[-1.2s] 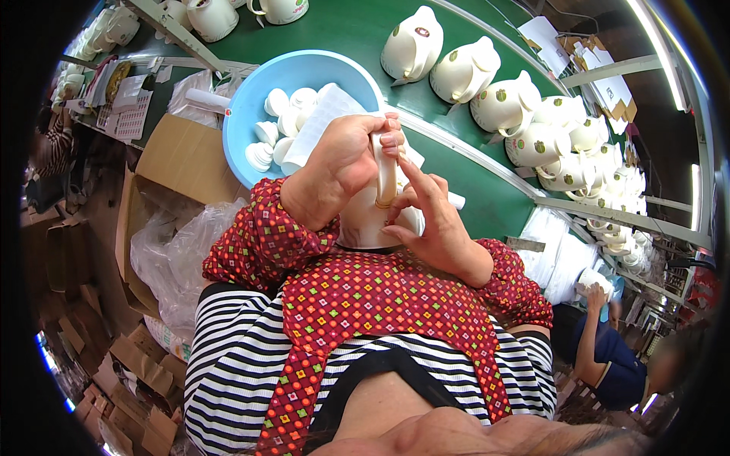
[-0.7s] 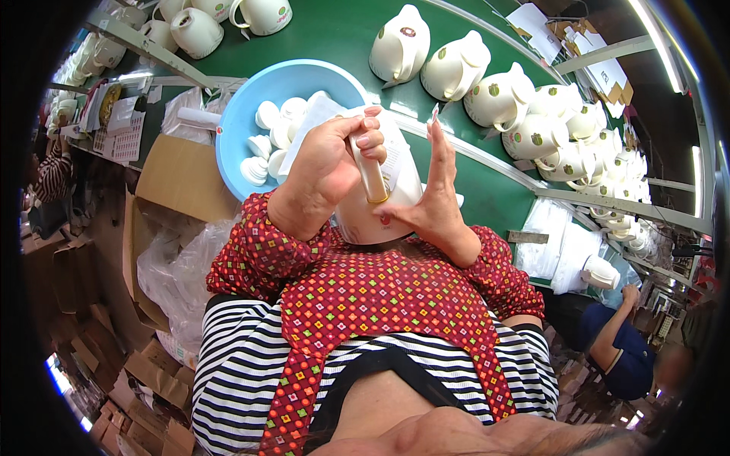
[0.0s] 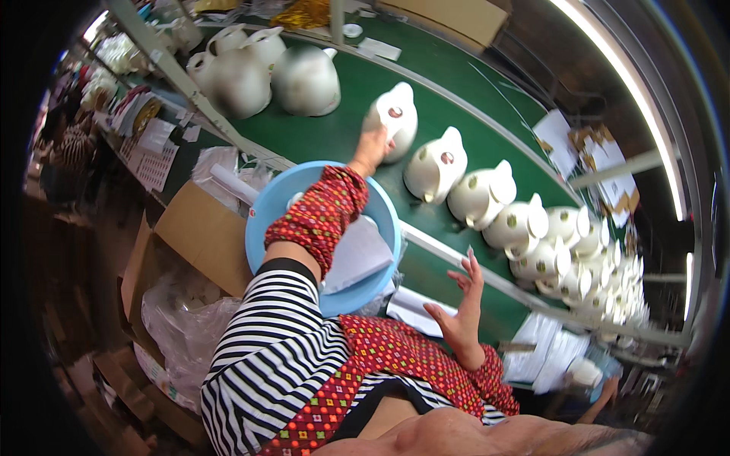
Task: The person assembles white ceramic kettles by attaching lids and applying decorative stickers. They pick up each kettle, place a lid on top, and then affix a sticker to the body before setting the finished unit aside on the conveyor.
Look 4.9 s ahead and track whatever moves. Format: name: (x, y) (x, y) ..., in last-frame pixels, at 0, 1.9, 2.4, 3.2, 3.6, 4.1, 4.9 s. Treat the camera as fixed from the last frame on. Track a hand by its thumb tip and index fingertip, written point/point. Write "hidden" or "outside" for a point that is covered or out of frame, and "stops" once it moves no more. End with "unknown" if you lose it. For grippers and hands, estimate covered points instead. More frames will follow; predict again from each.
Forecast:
white kettle: (391, 122) (389, 138) stops
white kettle: (307, 81) (379, 325) (377, 321) (336, 118) stops
white round lid: hidden hidden hidden hidden (347, 212) (365, 152) (398, 121)
white round lid: hidden hidden hidden hidden hidden (302, 207) (309, 231)
left hand: (384, 124)/(393, 144) (394, 256)/(408, 251) (388, 252)/(402, 245) (332, 114)/(337, 137) (304, 207)/(305, 187) (312, 240)/(307, 226) (313, 237)/(308, 222)
right hand: (422, 306)/(472, 258) (387, 359)/(393, 348) (377, 326)/(411, 291) (350, 229)/(353, 212) (349, 215)/(341, 207) (359, 158)/(370, 146) (306, 199)/(319, 187)

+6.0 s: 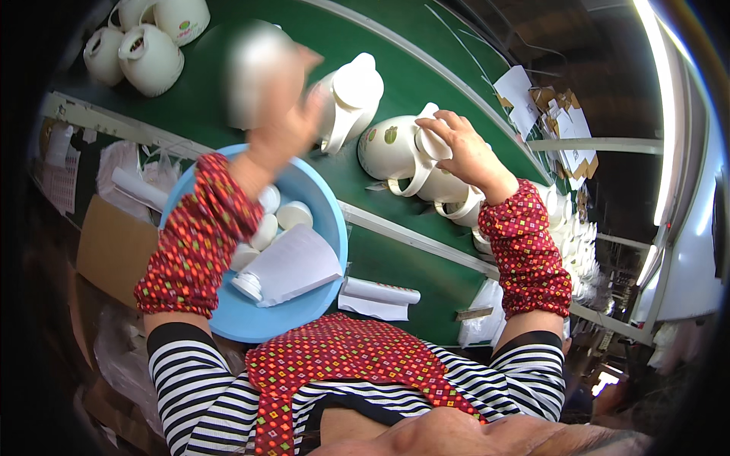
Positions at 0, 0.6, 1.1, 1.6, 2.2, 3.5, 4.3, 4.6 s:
white kettle: (258, 78) (258, 78) (258, 78) (258, 78) (262, 85) (264, 92) (269, 88) (271, 94)
white round lid: (254, 55) (265, 56) (265, 56) (265, 56) (277, 52) (272, 56) (271, 54) (270, 63)
white round lid: (433, 138) (418, 137) (416, 135) (422, 132) hidden hidden hidden hidden
left hand: (324, 96)/(313, 55) (407, 169)/(406, 116) (409, 174)/(409, 120) (413, 172)/(411, 120) (299, 90)/(246, 61) (307, 89)/(258, 59) (303, 87)/(269, 59) (276, 132)/(256, 100)
right hand: (443, 165)/(421, 125) (437, 166)/(422, 122) (434, 164)/(425, 120) (415, 140)/(453, 130) (264, 67)/(285, 30) (271, 65)/(263, 37) (261, 77)/(272, 45) (265, 114)/(268, 76)

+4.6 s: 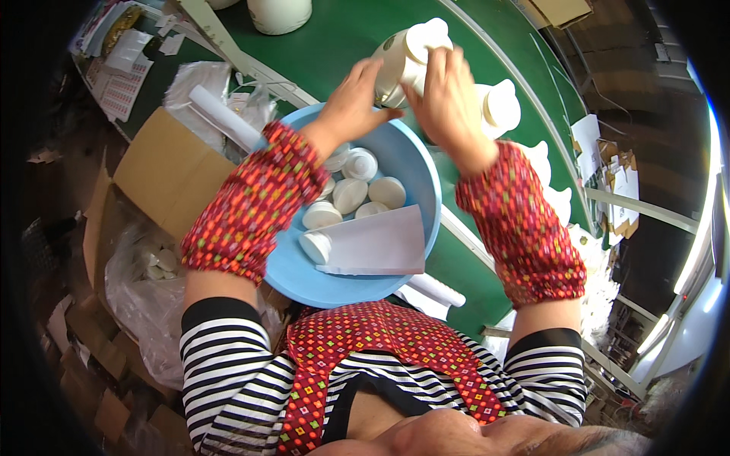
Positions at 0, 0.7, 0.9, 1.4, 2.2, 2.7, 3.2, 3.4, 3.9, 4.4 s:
white kettle: (405, 63) (405, 63) (405, 63) (405, 63) (405, 63) (405, 63) (417, 68) (429, 64) (414, 73) (435, 79)
white round lid: (427, 42) (427, 42) hidden hidden hidden hidden (444, 30) (454, 23) (444, 45) (463, 53)
white round lid: hidden (371, 165) (325, 12) outside outside stops
white round lid: hidden (356, 193) (359, 177) (240, 41) outside outside stops
white round lid: hidden hidden (331, 187) (228, 87) (158, 1) outside outside stops
blue plastic basin: (342, 205) (342, 205) (342, 205) (342, 205) (342, 205) (342, 205) (342, 205) (342, 205) (342, 195) (328, 189)
left hand: (404, 107)/(389, 70) (347, 208)/(338, 192) (346, 198)/(341, 175) (225, 53)/(259, 56) outside outside (158, 72)/(140, 64) (216, 128)/(206, 91) (249, 187)/(251, 142) (238, 186)/(223, 144)
right hand: (404, 86)/(422, 54) (376, 174)/(373, 143) (325, 7)/outside outside outside outside (424, 48)/(437, 19) (436, 26)/(448, 10) (399, 55)/(418, 30) (428, 56)/(443, 32)

